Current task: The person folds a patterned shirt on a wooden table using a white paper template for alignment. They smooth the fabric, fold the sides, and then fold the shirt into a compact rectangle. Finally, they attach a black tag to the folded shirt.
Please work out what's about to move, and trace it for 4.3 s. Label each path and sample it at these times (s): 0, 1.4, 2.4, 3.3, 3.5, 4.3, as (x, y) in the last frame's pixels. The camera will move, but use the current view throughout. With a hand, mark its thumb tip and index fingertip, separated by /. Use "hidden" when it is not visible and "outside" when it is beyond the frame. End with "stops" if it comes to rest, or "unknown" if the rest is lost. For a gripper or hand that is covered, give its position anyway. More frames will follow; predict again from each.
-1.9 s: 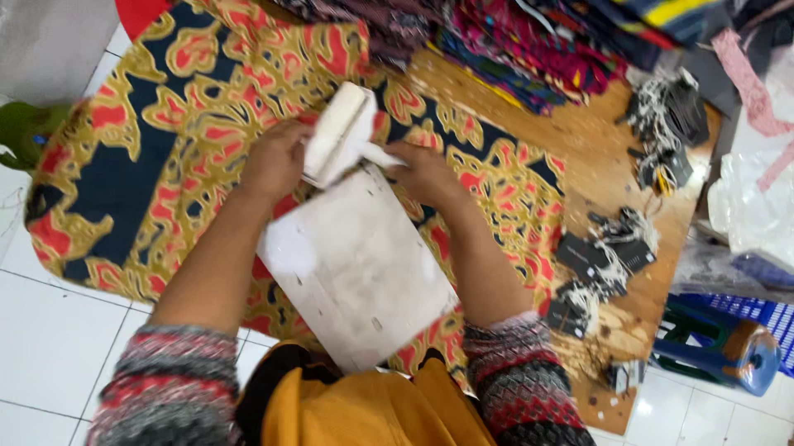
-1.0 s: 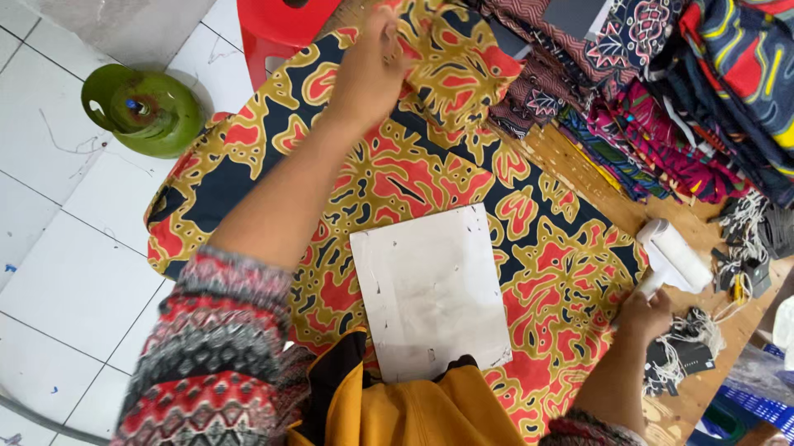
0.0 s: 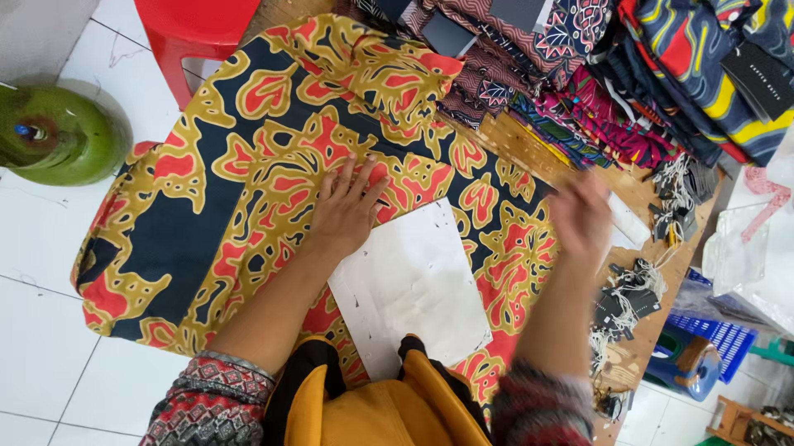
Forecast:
red, gold and navy patterned shirt: (323, 211) (358, 205) (368, 226) (373, 266) (384, 262) (354, 239)
white paper folding template: (407, 287) (407, 287) (407, 287) (456, 227) (460, 214) (430, 213)
left hand: (376, 207)/(384, 177) (340, 225)/(342, 203) (230, 347)/(200, 317) (190, 330)/(209, 306) (215, 322)/(225, 302) (175, 307)/(171, 300)
right hand: (584, 198)/(588, 198) (455, 151)/(465, 139) (389, 205)/(374, 186) (436, 315)/(440, 295) (454, 327)/(455, 319) (473, 224)/(500, 201)

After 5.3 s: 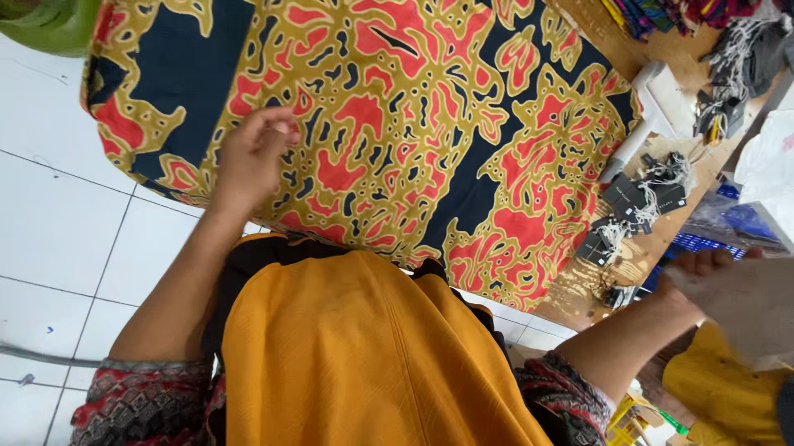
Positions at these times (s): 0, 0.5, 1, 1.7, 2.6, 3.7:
red, gold and navy patterned shirt: (372, 136) (372, 136) (372, 136) (372, 136) (416, 148) (445, 155)
white paper folding template: (744, 310) (349, 147) (241, 125) (253, 112) (269, 82) (297, 25)
left hand: (290, 133)/(296, 122) (237, 141)/(250, 125) (112, 138)/(96, 126) (156, 153)/(155, 149) (161, 269)/(175, 273) (276, 90)/(286, 68)
right hand: (726, 247)/(734, 227) (452, 111)/(449, 100) (316, 118)/(309, 79) (288, 156)/(284, 111) (304, 130)/(296, 106) (483, 241)/(493, 237)

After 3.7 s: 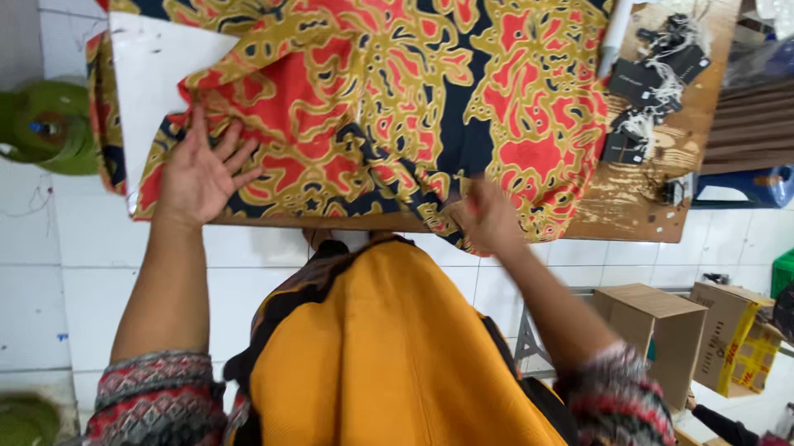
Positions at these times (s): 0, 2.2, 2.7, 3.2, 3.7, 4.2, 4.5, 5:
red, gold and navy patterned shirt: (385, 118) (398, 122) (389, 105) (365, 99) (374, 101) (365, 92) (360, 93) (348, 109)
left hand: (191, 130)/(201, 106) (380, 153)/(370, 122) (255, 179)/(236, 151) (210, 148)/(240, 133) (194, 137)/(225, 139) (182, 108)/(169, 81) (175, 112)/(173, 76) outside
right hand: (464, 185)/(473, 177) (555, 168)/(576, 155) (504, 156)/(509, 132) (350, 33)/(349, 21) (361, 146)/(350, 120) (349, 142)/(329, 132) (341, 187)/(318, 154) outside

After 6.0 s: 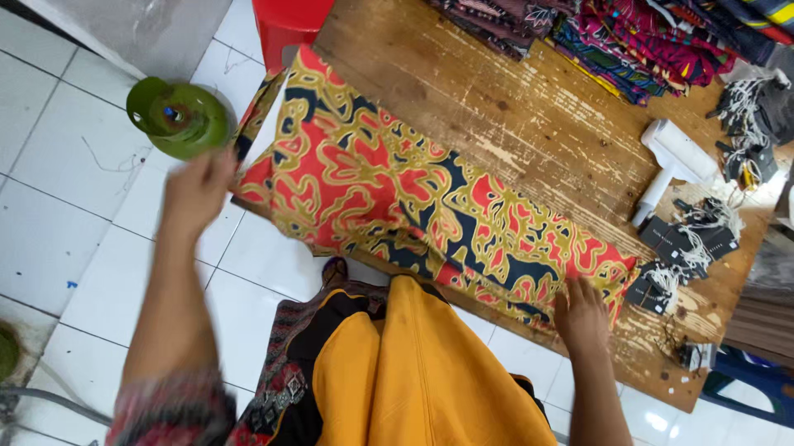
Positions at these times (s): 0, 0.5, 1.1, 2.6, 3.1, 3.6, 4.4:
red, gold and navy patterned shirt: (422, 211) (431, 211) (421, 202) (406, 186) (412, 201) (423, 195) (430, 187)
left hand: (234, 168)/(232, 177) (292, 116)/(306, 66) (284, 117)/(279, 69) (297, 141)/(295, 118) (282, 127)/(302, 137) (291, 165)/(284, 140) (301, 65)/(307, 58)
right hand: (554, 293)/(566, 275) (535, 271)/(555, 252) (396, 154)/(400, 125) (384, 187)/(389, 153) (406, 164)/(406, 158) (412, 193)/(414, 156) (351, 214)/(355, 176)

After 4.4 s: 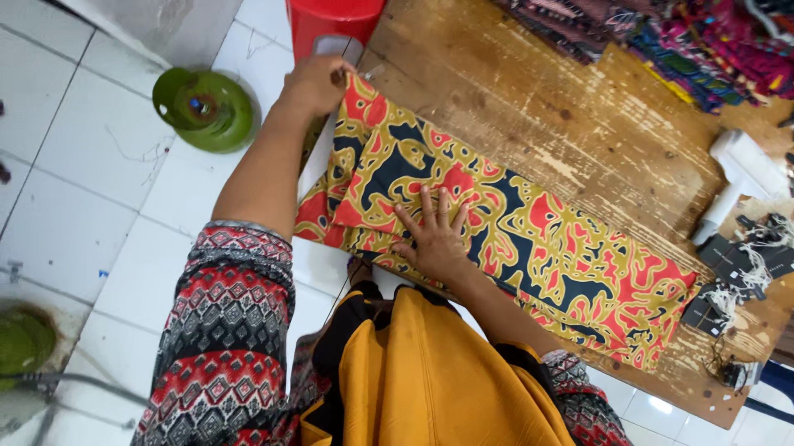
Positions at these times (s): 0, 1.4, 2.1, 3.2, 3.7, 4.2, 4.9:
red, gold and navy patterned shirt: (478, 223) (451, 234) (452, 235) (478, 243) (503, 225) (559, 242) (561, 236)
bundle of black tags with white strings: (711, 310) (711, 310) (711, 310) (711, 310) (711, 310) (711, 310) (735, 310)
left hand: (345, 82)/(351, 73) (281, 210)/(272, 215) (329, 200)/(328, 191) (367, 213)/(353, 190) (424, 221)/(427, 194) (560, 254)/(561, 226) (553, 251)/(552, 222)
right hand: (392, 246)/(397, 205) (303, 214)/(295, 202) (365, 261)/(363, 211) (370, 255)/(367, 220) (570, 236)/(596, 229) (681, 281)/(682, 275) (736, 307)/(742, 311)

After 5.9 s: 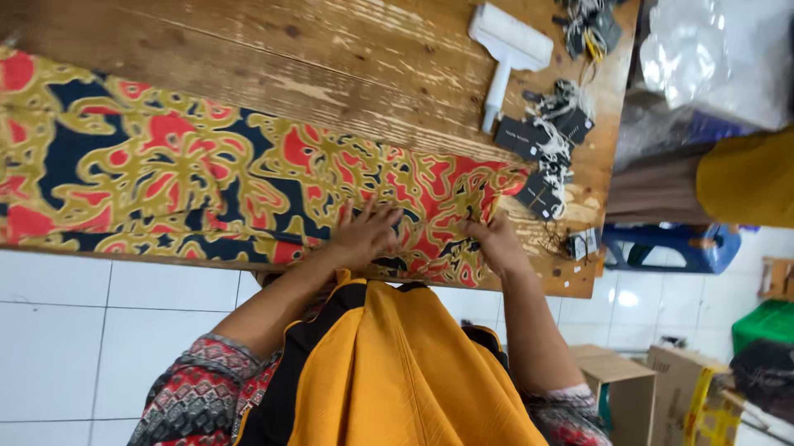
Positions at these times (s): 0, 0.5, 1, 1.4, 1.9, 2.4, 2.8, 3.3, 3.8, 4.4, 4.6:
red, gold and navy patterned shirt: (254, 186) (190, 172) (181, 170) (192, 190) (143, 195) (195, 201) (235, 232) (235, 232) (142, 187) (154, 210) (144, 201)
white paper folding template: outside outside outside (6, 162) (26, 161) outside (79, 144) (453, 59) (497, 91) stops
left hand: (397, 232)/(402, 201) (311, 188)/(322, 180) (296, 201)/(286, 177) (63, 205)/(22, 191) (23, 190)/(7, 196) (6, 206)/(7, 200) (17, 152)/(22, 155) (275, 22)/(263, 9) (282, 221)/(268, 183) (260, 255)/(264, 227) (250, 256)/(255, 223)
right hand: (456, 221)/(457, 204) (411, 147)/(402, 126) (346, 212)/(342, 178) (332, 222)/(326, 199) (244, 189)/(239, 171) (297, 206)/(301, 176) (250, 142)/(287, 64) (533, 101)/(544, 84) (403, 175)/(406, 150) (385, 201)/(387, 188) (381, 186)/(369, 175)

